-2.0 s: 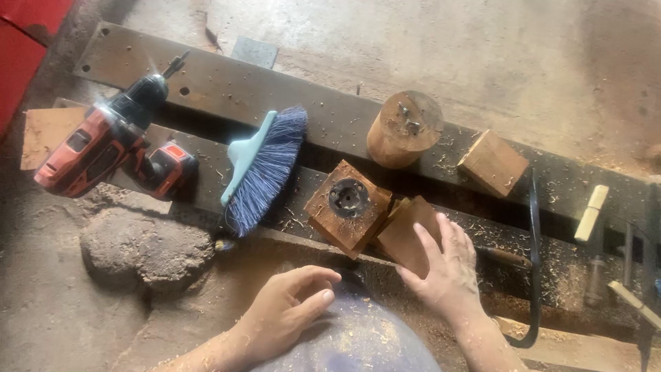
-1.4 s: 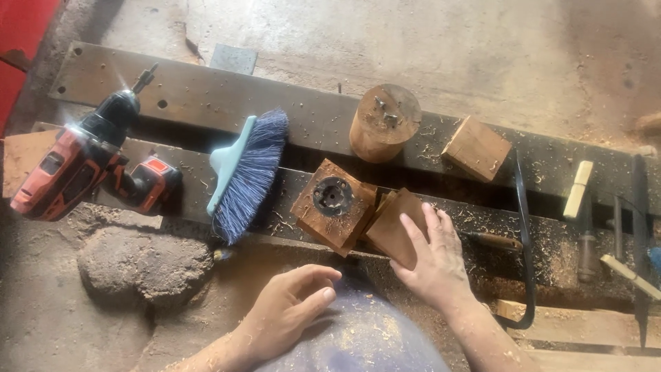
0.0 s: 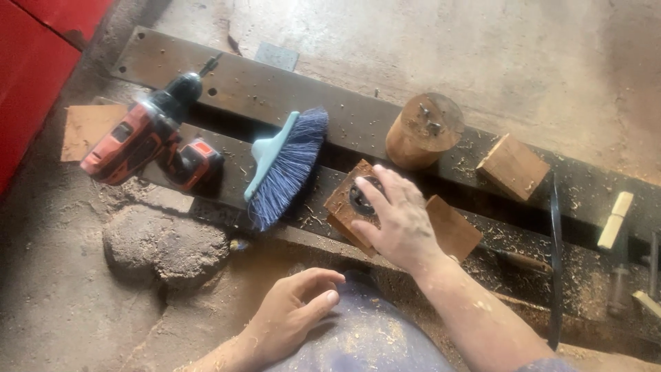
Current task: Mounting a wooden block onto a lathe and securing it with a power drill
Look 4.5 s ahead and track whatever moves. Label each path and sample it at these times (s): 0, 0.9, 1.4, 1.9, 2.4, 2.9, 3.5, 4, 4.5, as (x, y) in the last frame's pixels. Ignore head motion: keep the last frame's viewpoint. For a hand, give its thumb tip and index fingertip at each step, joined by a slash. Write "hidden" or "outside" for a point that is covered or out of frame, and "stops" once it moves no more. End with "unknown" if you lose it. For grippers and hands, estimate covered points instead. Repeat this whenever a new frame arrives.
round metal faceplate: (365, 196) (439, 246) (453, 242) (453, 242) (448, 244) (443, 241) stops
left hand: (335, 297)/(345, 285) (358, 294)/(367, 286) (404, 273)/(406, 257) (448, 267)/(437, 238) (441, 270)/(430, 238) (427, 272)/(428, 234) (428, 269)/(431, 235) (422, 275)/(430, 236) (424, 276)/(429, 236)
right hand: (354, 224)/(361, 179) (459, 231)/(442, 234) (511, 242)/(510, 231) (495, 252)/(495, 237) (479, 259)/(479, 232) (469, 251)/(466, 227) (469, 255)/(470, 230) (466, 266)/(482, 219) (466, 266)/(481, 224)

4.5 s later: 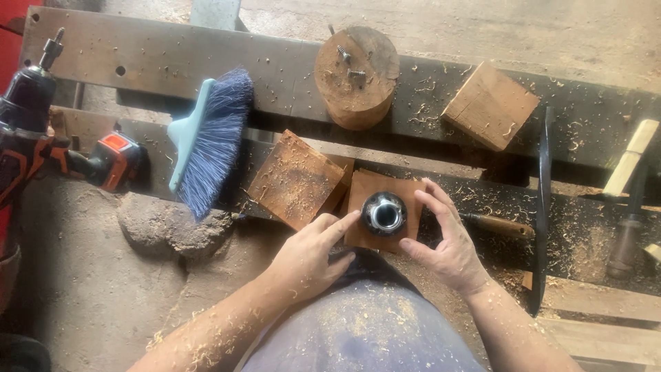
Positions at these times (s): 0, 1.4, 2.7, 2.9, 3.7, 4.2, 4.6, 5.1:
round metal faceplate: (384, 213) (384, 215) (384, 215) (383, 215) (384, 215) (384, 218) (382, 221) (372, 223)
left hand: (350, 259)/(356, 213) (344, 258)/(357, 214) (342, 257)/(357, 213) (344, 258)/(357, 213) (346, 257)/(359, 212) (349, 264)/(355, 215) (273, 290)/(284, 261) (72, 224)/(60, 212)
right hand: (399, 244)/(418, 192) (396, 236)/(406, 201) (396, 235)/(406, 202) (397, 236)/(407, 203) (400, 236)/(409, 204) (398, 239)/(409, 202) (416, 217)/(427, 183) (355, 176)/(370, 174)

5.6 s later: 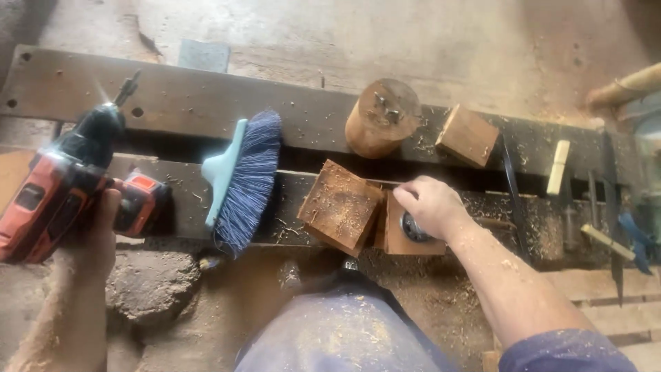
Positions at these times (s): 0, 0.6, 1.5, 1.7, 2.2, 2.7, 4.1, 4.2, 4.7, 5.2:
orange and black cordless drill: (67, 191) (65, 187) (191, 274) (360, 327) (505, 275) (536, 271) (514, 263) (508, 263) (508, 262) (503, 258)
smooth square wooden block: (408, 229) (408, 229) (408, 229) (408, 229) (410, 246) (402, 248) (426, 250) (427, 250) (430, 252) (435, 253)
left hand: (113, 189)/(104, 180) (108, 182)/(118, 199) (276, 215)/(276, 198) (324, 335)/(342, 314) (466, 306)/(446, 299) (495, 294)/(469, 291) (478, 290)/(456, 272) (471, 287)/(451, 278) (466, 287)/(455, 276) (459, 281)/(452, 277)
right hand: (397, 190)/(397, 194) (401, 189)/(399, 193) (407, 191)/(404, 190) (409, 197)/(406, 198) (428, 201)/(422, 213) (415, 197)/(411, 201) (434, 206)/(420, 209) (435, 206)/(419, 211) (438, 206)/(421, 209) (441, 207)/(424, 211)

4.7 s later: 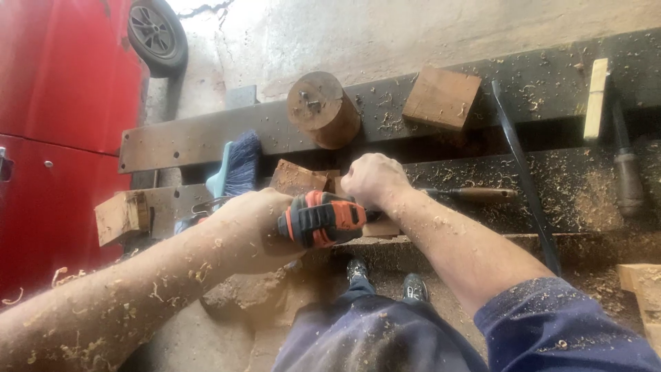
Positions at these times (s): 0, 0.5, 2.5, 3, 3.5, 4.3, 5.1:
orange and black cordless drill: (320, 220) (322, 217) hidden hidden (239, 306) (164, 288) (222, 228)
smooth square wooden block: (380, 227) (379, 227) (370, 204) stops
small metal screw: (313, 105) (313, 105) (313, 105) (307, 100) (301, 132) (298, 249) (296, 192)
right hand: (348, 178)/(350, 185) (348, 178)/(347, 186) (314, 172)/(317, 160) (302, 110)/(298, 100) (287, 131)/(289, 129) (278, 245)/(279, 245) (336, 148)/(352, 147)

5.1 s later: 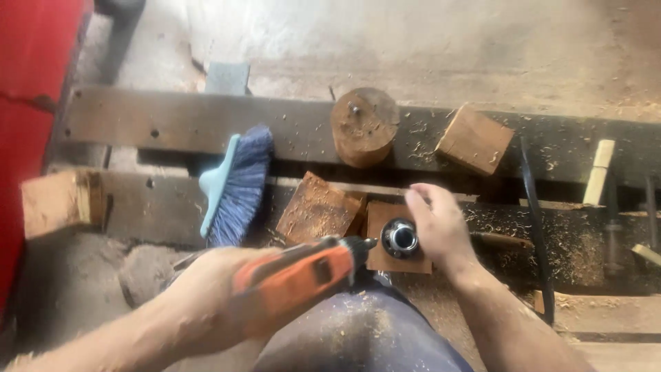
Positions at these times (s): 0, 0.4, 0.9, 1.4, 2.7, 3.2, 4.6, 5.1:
orange and black cordless drill: (294, 277) (370, 216) (414, 203) (414, 198) (403, 201) (411, 210) (230, 343) (221, 336)
round metal faceplate: (400, 238) (398, 248) (395, 245) (394, 245) (386, 249) (393, 244) stops
smooth square wooden block: (398, 238) (389, 257) (389, 253) (387, 254) (377, 256) (387, 250) (393, 238) (393, 238)
small metal screw: (355, 110) (355, 110) (355, 110) (355, 110) (355, 110) (355, 110) (348, 106) (339, 162)
left hand: (297, 290)/(263, 301) (350, 239)/(321, 254) (372, 226)/(347, 219) (342, 197)/(344, 211) (343, 197)/(341, 210) (359, 224)/(345, 221) (217, 361)/(221, 345) (198, 357)/(205, 335)
right hand: (411, 192)/(412, 187) (413, 196)/(404, 200) (409, 200)/(406, 201) (403, 206)/(408, 205) (394, 219)/(407, 212) (399, 208)/(406, 208) (334, 110)/(333, 105) (317, 167)/(315, 170)

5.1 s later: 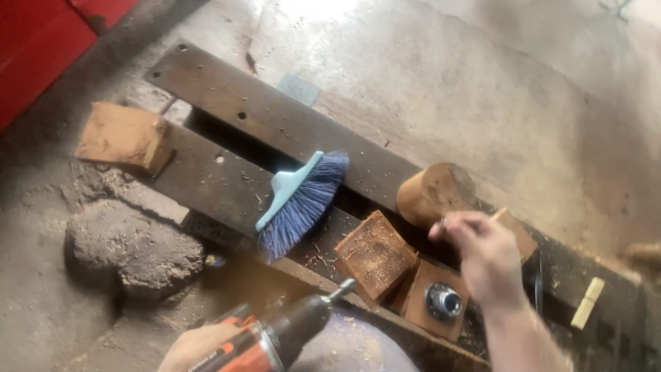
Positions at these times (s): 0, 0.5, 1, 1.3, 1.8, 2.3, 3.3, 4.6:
orange and black cordless drill: (263, 339) (367, 345) (383, 348) (345, 333) (315, 332) (335, 322) (377, 313) (382, 320)
smooth square wooden block: (436, 300) (436, 300) (436, 300) (436, 300) (444, 296) (454, 294) (449, 297) (455, 296)
small metal screw: (442, 222) (486, 336) (489, 339) (451, 306) (422, 301) (440, 287) hidden hidden
left hand: (234, 354)/(248, 332) (364, 365)/(361, 337) (376, 354)/(375, 336) (342, 351)/(346, 323) (304, 351)/(312, 316) (340, 346)/(342, 318) (384, 333)/(386, 308) (383, 315)/(376, 312)
right hand: (454, 225)/(440, 224) (483, 333)/(466, 337) (490, 337)/(462, 335) (487, 315)/(487, 309) (472, 295)/(482, 288) (446, 302)/(492, 265) (450, 311)/(477, 260) (468, 258)/(459, 266)

